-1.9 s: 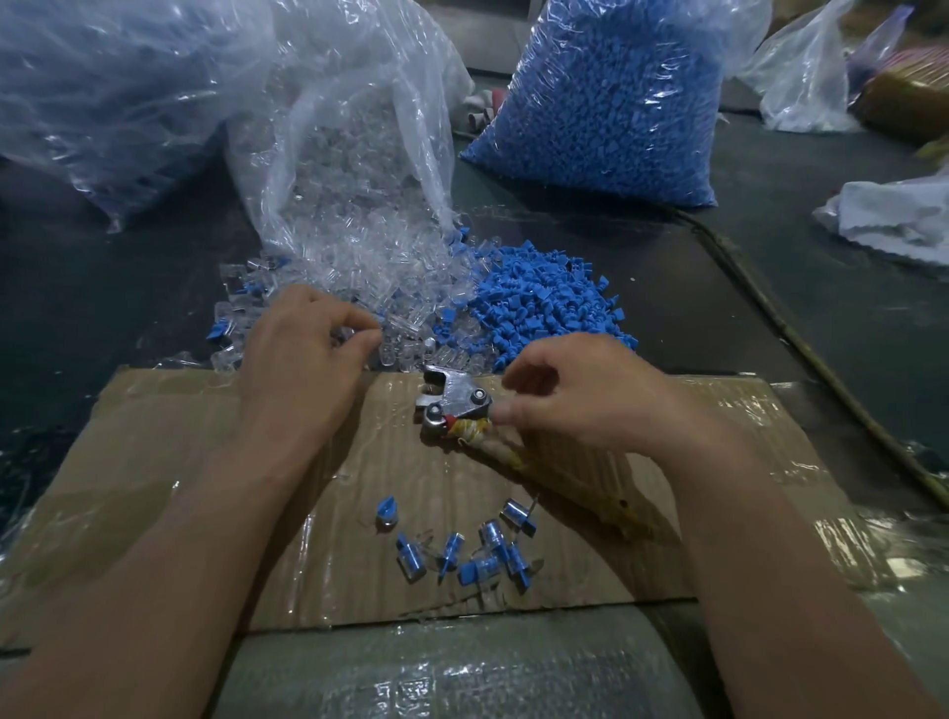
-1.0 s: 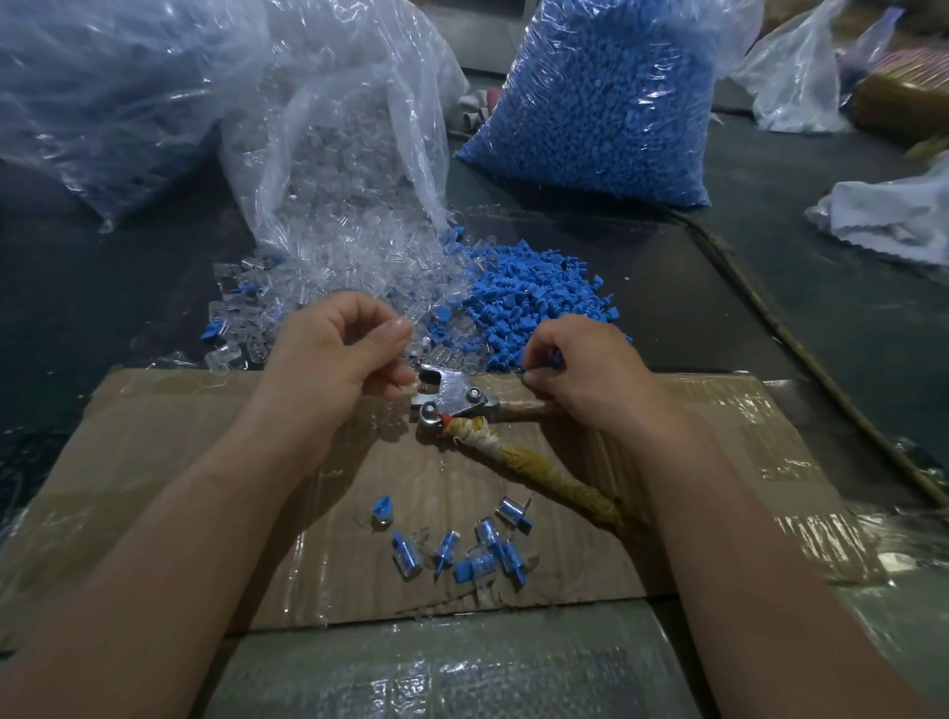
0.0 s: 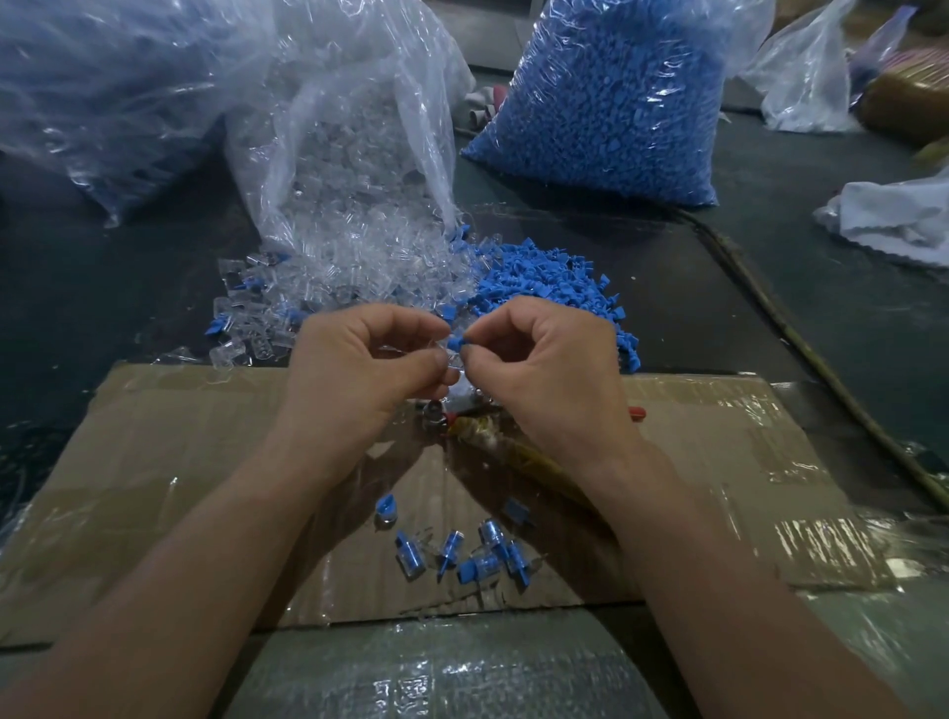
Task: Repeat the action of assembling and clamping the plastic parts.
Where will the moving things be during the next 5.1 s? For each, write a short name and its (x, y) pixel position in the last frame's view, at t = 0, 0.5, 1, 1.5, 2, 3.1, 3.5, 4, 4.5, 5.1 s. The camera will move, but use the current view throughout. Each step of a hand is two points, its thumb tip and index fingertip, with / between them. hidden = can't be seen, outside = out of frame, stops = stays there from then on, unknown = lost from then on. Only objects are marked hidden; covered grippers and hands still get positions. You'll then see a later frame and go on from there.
metal pliers with wrapped handles: (483, 430) (483, 430) (483, 430) (483, 430) (483, 430) (489, 426) (497, 396) (504, 319) (489, 333) (476, 345)
clear plastic housing: (446, 351) (439, 344) (441, 350) (445, 349) (449, 355) (412, 324) (398, 315) (405, 317) stops
blue plastic insert: (455, 342) (448, 340) (450, 349) (461, 349) (458, 357) (418, 317) (402, 306) stops
left hand: (453, 358)/(455, 334) (443, 354)/(447, 332) (444, 360)/(443, 347) (448, 374)/(455, 353) (457, 371)/(455, 357) (416, 333)/(413, 318) (402, 324)/(397, 310) (407, 320)/(404, 311) (409, 315)/(407, 303) (415, 320)/(407, 310)
right hand: (454, 349)/(453, 346) (446, 355)/(436, 311) (444, 375)/(432, 323) (458, 361)/(446, 313) (456, 362)/(440, 333) (504, 474)/(513, 399) (528, 405)/(518, 388) (519, 358)/(517, 325) (493, 372)/(496, 337) (482, 386)/(496, 371)

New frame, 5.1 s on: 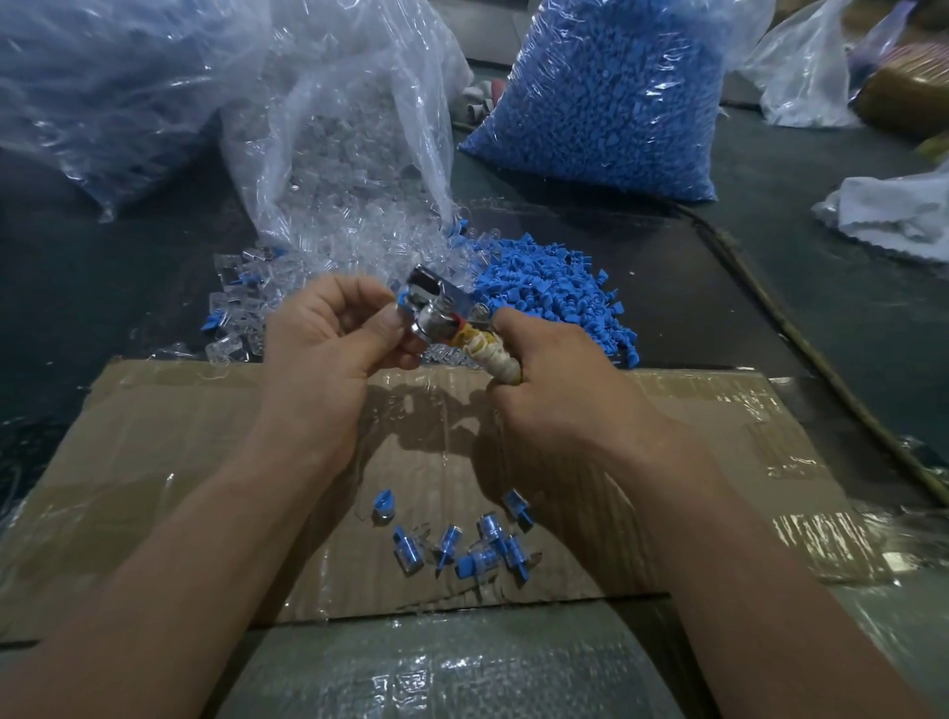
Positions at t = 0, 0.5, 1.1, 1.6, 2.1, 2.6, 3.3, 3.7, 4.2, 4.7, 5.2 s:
metal pliers with wrapped handles: (473, 340) (471, 339) (487, 354) (473, 409) (470, 418) (477, 423) stops
clear plastic housing: (406, 307) (404, 304) (470, 528) stops
blue plastic insert: (402, 298) (400, 296) (463, 543) stops
clear plastic housing: hidden hidden hidden hidden hidden (410, 312) (426, 317) (431, 319) (441, 325) (441, 331) (443, 334)
blue plastic insert: hidden hidden hidden hidden hidden hidden hidden (528, 345) (467, 314) (451, 328) (455, 342)
assembled blue and clear part: (384, 506) (384, 506) (366, 520) (334, 560) stops
left hand: (412, 315)/(404, 305) (409, 312)/(398, 305) (460, 527)/(469, 518) (382, 339)/(378, 308) (391, 334)/(386, 332) (413, 327)/(421, 297) (418, 340)/(428, 312) (422, 340)/(432, 314) (431, 340)/(444, 315) (434, 344)/(445, 319) (442, 342)/(437, 332)
right hand: (480, 381)/(494, 366) (474, 380)/(475, 349) (473, 397)/(499, 343) (458, 463)/(478, 377) (460, 418)/(476, 378) (538, 338)/(534, 334) (517, 350)/(513, 346) (520, 341)/(511, 337) (467, 317)/(467, 302) (449, 343)/(449, 326) (442, 364)/(430, 315)

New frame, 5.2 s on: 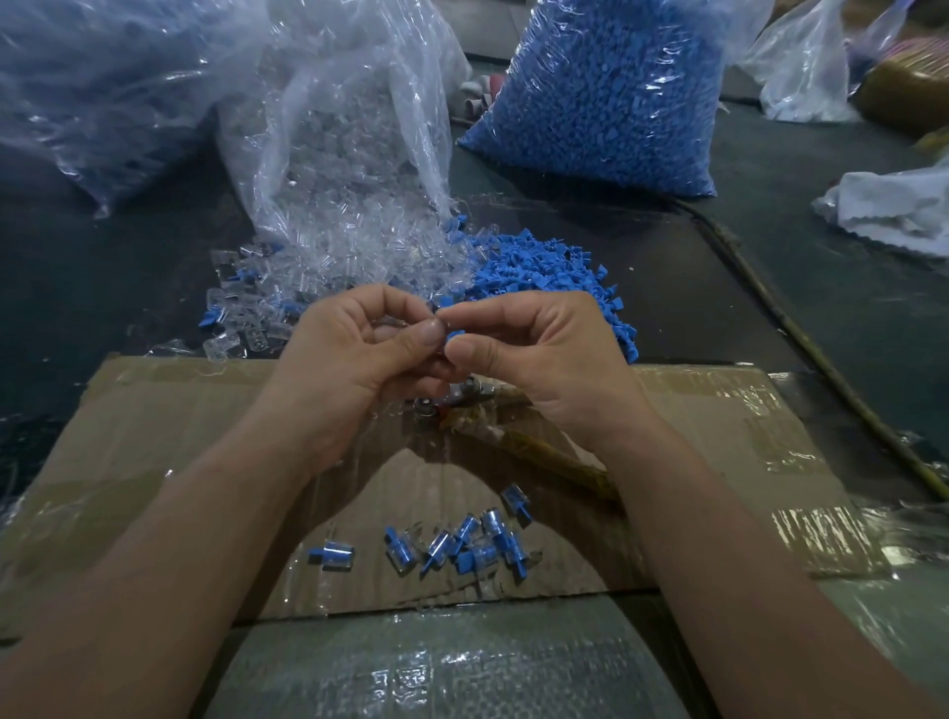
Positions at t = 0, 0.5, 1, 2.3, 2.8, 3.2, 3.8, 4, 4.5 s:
metal pliers with wrapped handles: (474, 420) (474, 420) (474, 420) (477, 419) (485, 386) (518, 318) (483, 332) (484, 337) (479, 340)
clear plastic housing: (442, 329) (440, 335) (438, 341) (408, 315) (387, 302) (388, 299) (410, 306) stops
blue plastic insert: (454, 336) (450, 339) (447, 341) (415, 308) (392, 292) (392, 288) (406, 295) stops
left hand: (441, 337)/(436, 327) (451, 353)/(458, 345) (441, 355)/(444, 344) (412, 322)/(406, 311) (393, 309)/(389, 299) (391, 302)/(387, 293) (408, 309)/(405, 304) stops
right hand: (441, 359)/(429, 309) (434, 371)/(453, 343) (441, 361)/(434, 299) (490, 482)/(483, 381) (497, 399)/(505, 391) (518, 338)/(532, 328) (459, 356)/(491, 338) (460, 357)/(481, 342) (458, 359)/(481, 352)

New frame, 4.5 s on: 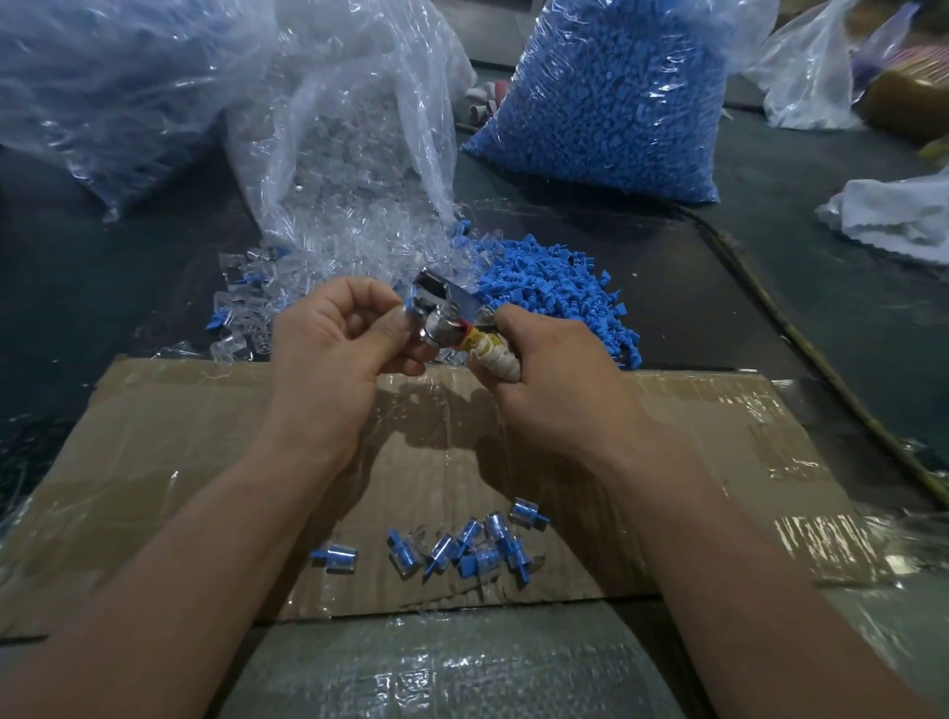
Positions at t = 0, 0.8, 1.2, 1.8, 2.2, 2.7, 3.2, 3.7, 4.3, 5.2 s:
metal pliers with wrapped handles: (482, 344) (521, 328) (498, 372) (471, 410) (484, 417) stops
clear plastic housing: (414, 313) (464, 474) (498, 500) stops
blue plastic insert: (409, 302) (466, 490) (495, 519) stops
clear plastic housing: hidden hidden hidden hidden (411, 345) (407, 320) (407, 314) (444, 341) (445, 342) (448, 350)
left hand: (415, 316)/(413, 313) (465, 478)/(484, 468) (427, 336)/(434, 333) (405, 340)/(413, 294) (404, 334)/(403, 322) (395, 320)/(411, 309) (400, 325)/(419, 301) (448, 349)/(446, 329) (457, 355)/(458, 333) (450, 365)/(452, 344)
right hand: (461, 362)/(484, 355) (494, 355)/(531, 334) (471, 413)/(506, 359) (459, 426)/(482, 379) (546, 309)/(564, 331) (517, 347)/(499, 328) (511, 342)/(509, 338) (455, 339)/(460, 336) (436, 357)/(438, 314) (451, 364)/(443, 312)

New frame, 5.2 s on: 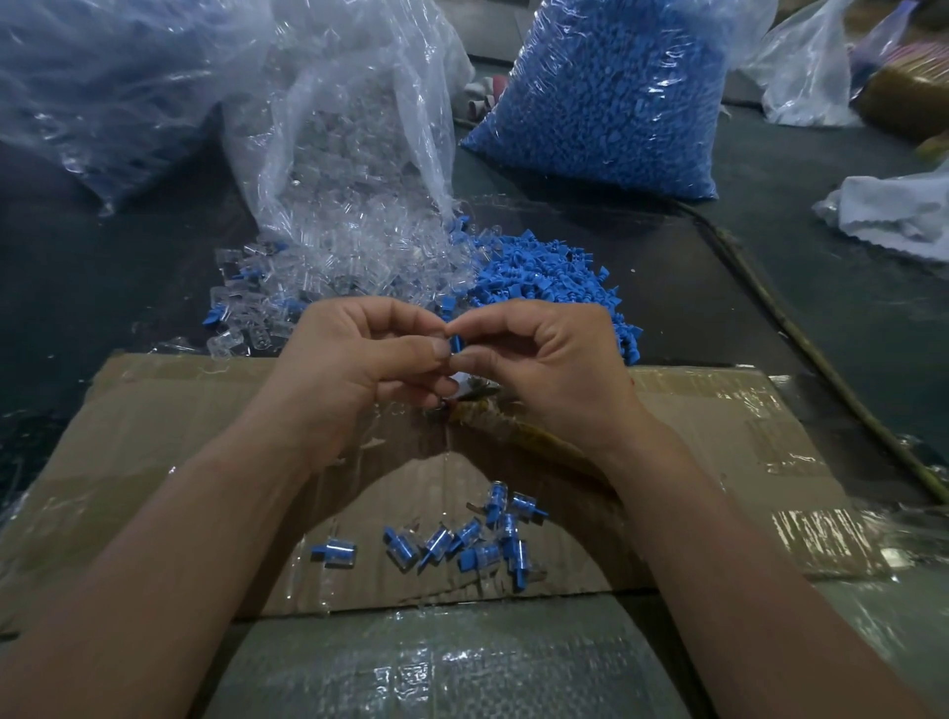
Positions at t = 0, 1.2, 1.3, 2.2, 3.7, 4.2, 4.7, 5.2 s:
metal pliers with wrapped handles: (480, 414) (486, 394) (491, 384) (487, 329) (505, 335) (478, 392) (473, 402) (478, 407)
clear plastic housing: (446, 345) (419, 326) (414, 320) (412, 307) (487, 516) (476, 520) stops
blue plastic insert: (455, 344) (425, 317) (420, 313) (409, 298) (496, 522) stops
left hand: (449, 361)/(450, 340) (417, 332)/(415, 317) (413, 327)/(411, 315) (411, 309)/(405, 299) (485, 510)/(504, 500) (356, 326)/(363, 303) (381, 340)/(378, 323) (366, 307)/(369, 317)
right hand: (450, 360)/(441, 307) (502, 425)/(506, 392) (503, 401)/(514, 395) (478, 350)/(506, 341) (491, 365)/(526, 329) (457, 434)/(492, 367) (464, 456)/(482, 369) (540, 309)/(549, 325)

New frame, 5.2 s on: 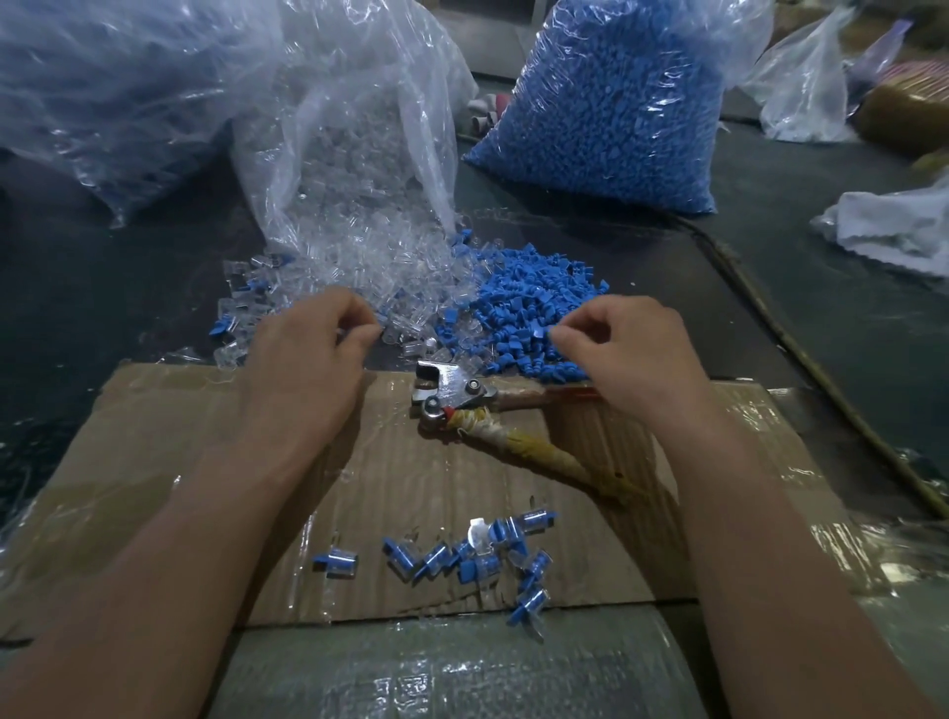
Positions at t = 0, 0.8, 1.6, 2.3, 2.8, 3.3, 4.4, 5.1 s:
clear plastic housing: hidden (401, 333) (430, 337) (447, 339) (450, 340) (449, 338) (443, 355) (449, 358)
blue plastic insert: hidden hidden (525, 330) (492, 326) (471, 328) (459, 343) (453, 352) (459, 358)
left hand: (371, 320)/(374, 330) (416, 344)/(406, 295) (438, 364)/(439, 329) (449, 366)/(453, 336) (450, 369)/(456, 330) (450, 362)/(450, 327) (455, 374)/(447, 356) (448, 376)/(451, 360)
right hand: (543, 322)/(551, 339) (516, 364)/(537, 373) (533, 317)/(517, 313) (478, 330)/(486, 326) (471, 331)/(471, 315) (450, 358)/(451, 341) (436, 375)/(430, 338) (450, 372)/(441, 334)

